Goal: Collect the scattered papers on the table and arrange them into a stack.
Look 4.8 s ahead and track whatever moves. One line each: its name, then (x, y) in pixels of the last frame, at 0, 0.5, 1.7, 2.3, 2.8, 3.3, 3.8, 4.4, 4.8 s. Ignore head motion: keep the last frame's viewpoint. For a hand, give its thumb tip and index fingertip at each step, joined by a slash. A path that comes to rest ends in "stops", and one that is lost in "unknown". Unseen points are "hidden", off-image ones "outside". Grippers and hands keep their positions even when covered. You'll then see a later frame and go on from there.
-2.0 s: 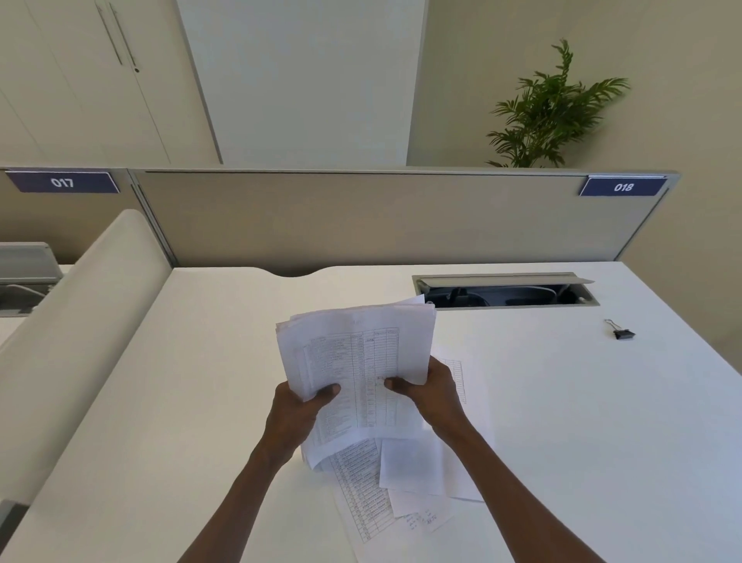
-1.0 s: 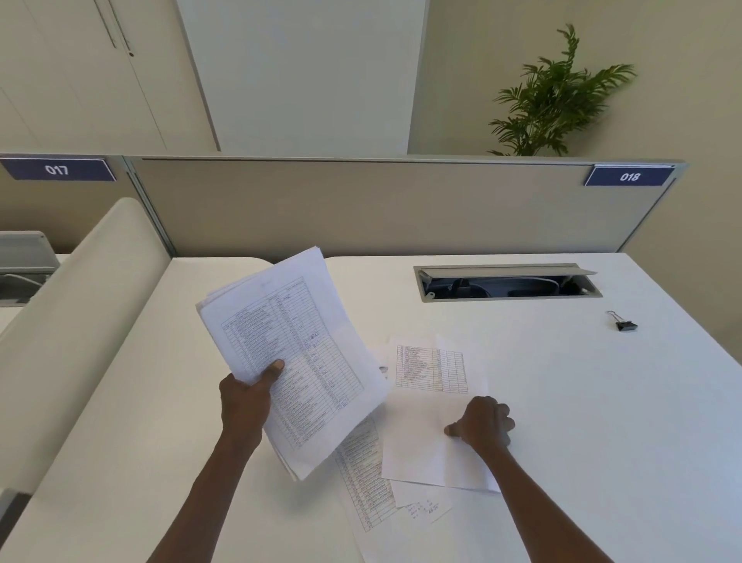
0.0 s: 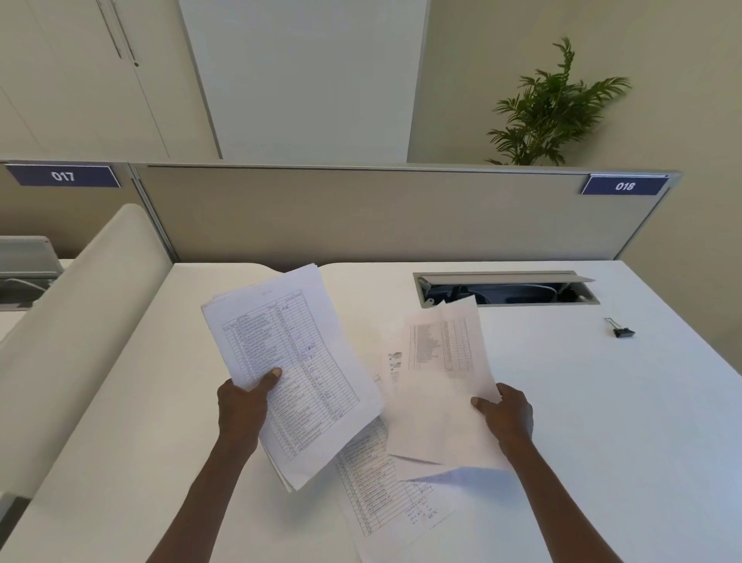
stack of printed papers: (294, 371) (289, 388) (342, 394) (321, 387) (298, 390) (283, 381) (299, 377) (385, 369) (395, 342)
loose sheets with short table: (443, 389) (413, 324) hidden hidden hidden hidden hidden hidden hidden
sheet with full-page table: (383, 485) (383, 485) (383, 485) (383, 485) (391, 455) (444, 433) (478, 355) hidden hidden
left hand: (280, 372)/(268, 370) (281, 379)/(271, 375) (309, 378)/(312, 365) (287, 377)/(290, 362) (266, 384)/(262, 370) (254, 376)/(249, 366) (290, 364)/(289, 354) (335, 347)/(352, 349) (369, 347)/(359, 345)
right hand: (473, 401)/(484, 404) (449, 339)/(459, 331) (380, 384)/(393, 361) (406, 438)/(442, 421) (411, 443)/(437, 418) (451, 397)/(458, 398) (440, 339)/(443, 330) (418, 371)/(432, 350) (426, 361)/(444, 343)

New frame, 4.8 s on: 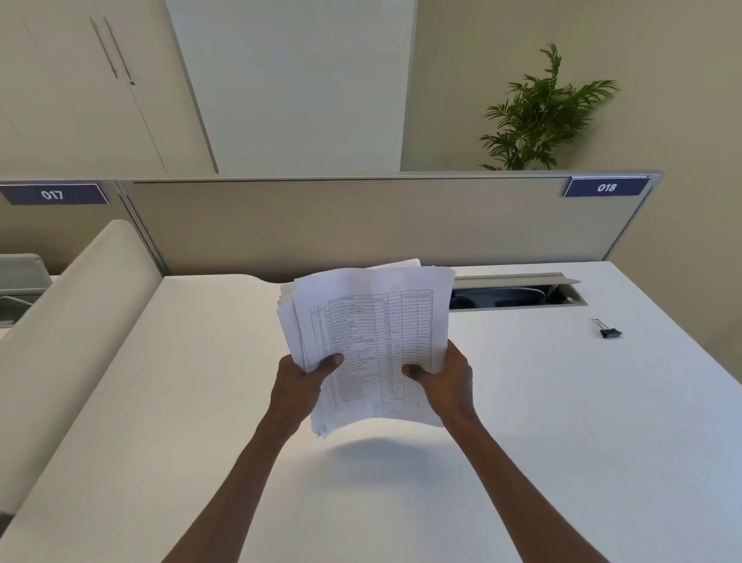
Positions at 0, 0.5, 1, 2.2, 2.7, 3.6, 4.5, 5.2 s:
stack of printed papers: (371, 348) (373, 383) (370, 372) (380, 340) (398, 369) (407, 383) (430, 368) (453, 340)
left hand: (343, 354)/(335, 352) (357, 378)/(343, 359) (353, 369)/(337, 359) (335, 351)/(328, 340) (349, 354)/(346, 352) (373, 396)/(353, 384) (373, 366)/(364, 360) (442, 359)/(420, 334)
right hand: (403, 367)/(422, 348) (396, 383)/(417, 357) (397, 378)/(412, 360) (431, 359)/(434, 344) (449, 371)/(448, 353) (448, 400)/(454, 381) (481, 380)/(477, 371) (489, 387)/(489, 364)

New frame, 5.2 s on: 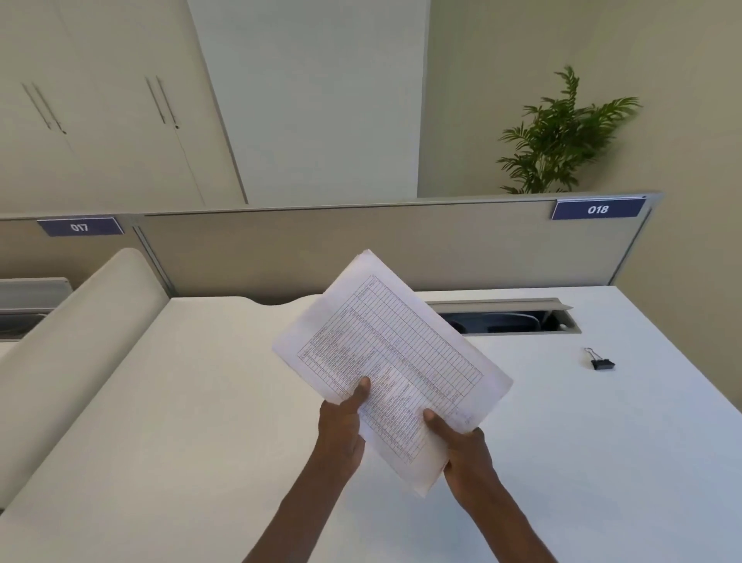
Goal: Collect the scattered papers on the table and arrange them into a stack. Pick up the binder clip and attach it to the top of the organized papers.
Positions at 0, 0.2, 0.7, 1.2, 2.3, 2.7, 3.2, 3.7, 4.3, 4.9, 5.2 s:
stack of printed papers: (392, 366) (379, 359) (379, 384) (382, 395) (369, 400) (372, 399) (382, 397) (414, 420) (435, 441) stops
left hand: (375, 383)/(361, 359) (358, 376)/(352, 356) (357, 386)/(351, 389) (366, 409)/(354, 401) (359, 415)/(350, 405) (357, 410)/(349, 398) (361, 413)/(351, 407) (386, 414)/(371, 405) (386, 437)/(377, 435) (388, 432)/(371, 424) (443, 410)/(422, 392)
right hand: (423, 415)/(432, 392) (446, 403)/(460, 382) (417, 403)/(419, 381) (402, 386)/(443, 351) (381, 380)/(370, 332) (428, 374)/(433, 364) (413, 410)/(417, 393) (456, 415)/(467, 393) (485, 434)/(487, 413) (484, 432)/(489, 422) (531, 427)/(531, 416)

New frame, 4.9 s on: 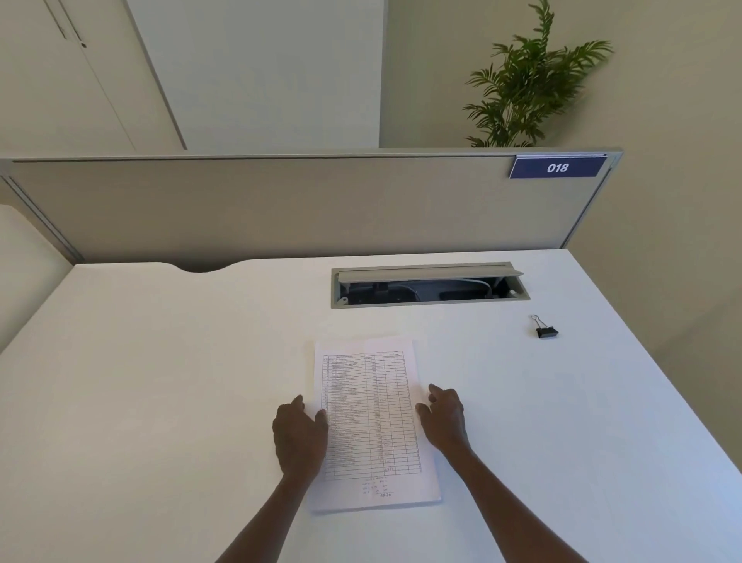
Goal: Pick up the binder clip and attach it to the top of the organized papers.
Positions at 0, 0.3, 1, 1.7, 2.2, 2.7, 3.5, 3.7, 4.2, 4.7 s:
black binder clip: (546, 331) (546, 331) (546, 331) (542, 333) (515, 338) (459, 356) (399, 366) (388, 372) (386, 378) (381, 393)
left hand: (322, 415)/(305, 406) (380, 390)/(360, 371) (484, 384)/(460, 359) (478, 389)/(460, 363) (466, 357)/(465, 358) (430, 335)/(438, 344) (381, 387)/(381, 396) (385, 392)/(392, 382) (360, 379)/(378, 359) (376, 384)/(385, 377)
right hand: (424, 409)/(430, 396) (471, 402)/(472, 390) (549, 360)/(554, 351) (542, 342)/(541, 335) (513, 347)/(513, 337) (454, 368)/(457, 349) (397, 385)/(403, 356) (387, 388)/(392, 361) (379, 395)/(390, 362) (367, 396)/(393, 345)

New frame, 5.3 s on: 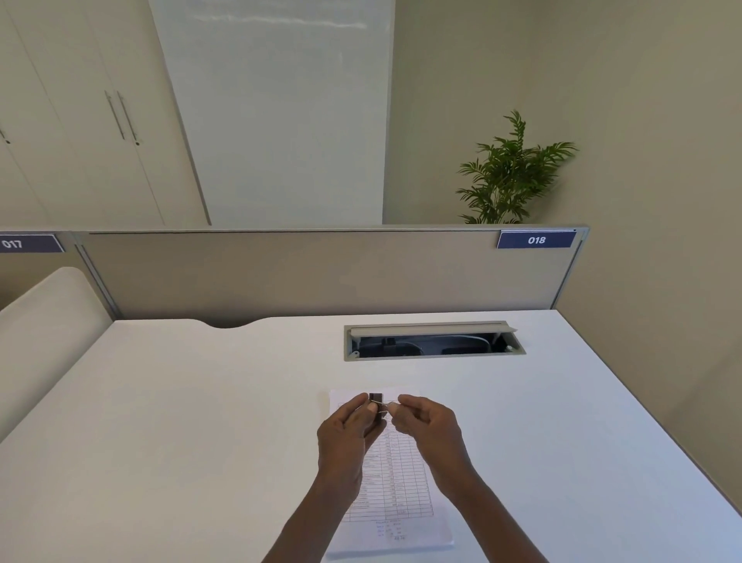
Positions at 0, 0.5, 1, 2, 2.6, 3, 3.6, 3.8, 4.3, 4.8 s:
stack of printed papers: (387, 471) (387, 471) (387, 471) (387, 471) (387, 471) (387, 471) (387, 471) (387, 471) (379, 466) (378, 449)
black binder clip: (377, 405) (379, 401) (375, 407) (373, 437) (371, 440) (371, 440) (372, 440) (373, 441) (370, 441) (384, 386)
left hand: (373, 410)/(377, 399) (378, 409)/(376, 396) (354, 406)/(350, 406) (349, 427)/(341, 440) (342, 433)/(331, 443) (351, 430)/(349, 437) (342, 432)/(337, 439) (336, 418)/(337, 424) (335, 402)/(336, 403) (339, 389)/(337, 386)
right hand: (389, 408)/(397, 396) (388, 395)/(381, 394) (385, 400)/(378, 405) (381, 427)/(376, 437) (379, 429)/(374, 438) (378, 430)/(373, 440) (379, 430)/(374, 438) (379, 431)/(373, 439) (376, 430)/(372, 438) (391, 379)/(388, 384)

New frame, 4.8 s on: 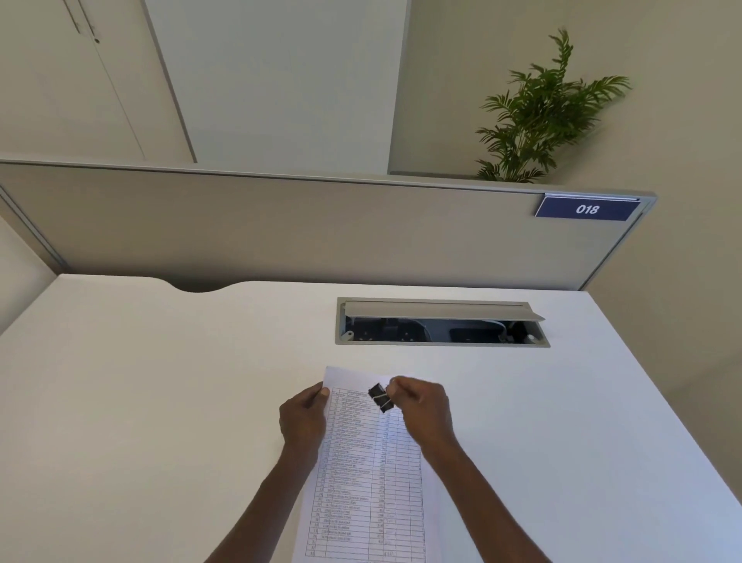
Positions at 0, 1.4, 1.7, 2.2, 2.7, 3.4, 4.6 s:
stack of printed papers: (369, 468) (372, 461) (369, 460) (371, 457) (368, 456) (363, 464) (295, 419)
black binder clip: (381, 397) (388, 367) (385, 367) (374, 364) (366, 365) (332, 358) (244, 307)
left hand: (325, 392)/(323, 385) (338, 387)/(345, 375) (345, 382)/(352, 371) (342, 380)/(348, 367) (337, 378)/(340, 365) (302, 380)/(307, 370) (226, 431)/(235, 424)
right hand: (392, 388)/(387, 396) (408, 347)/(389, 345) (398, 346)/(384, 351) (388, 351)/(377, 342) (366, 359)/(367, 338) (425, 418)/(428, 410) (343, 430)/(343, 415)

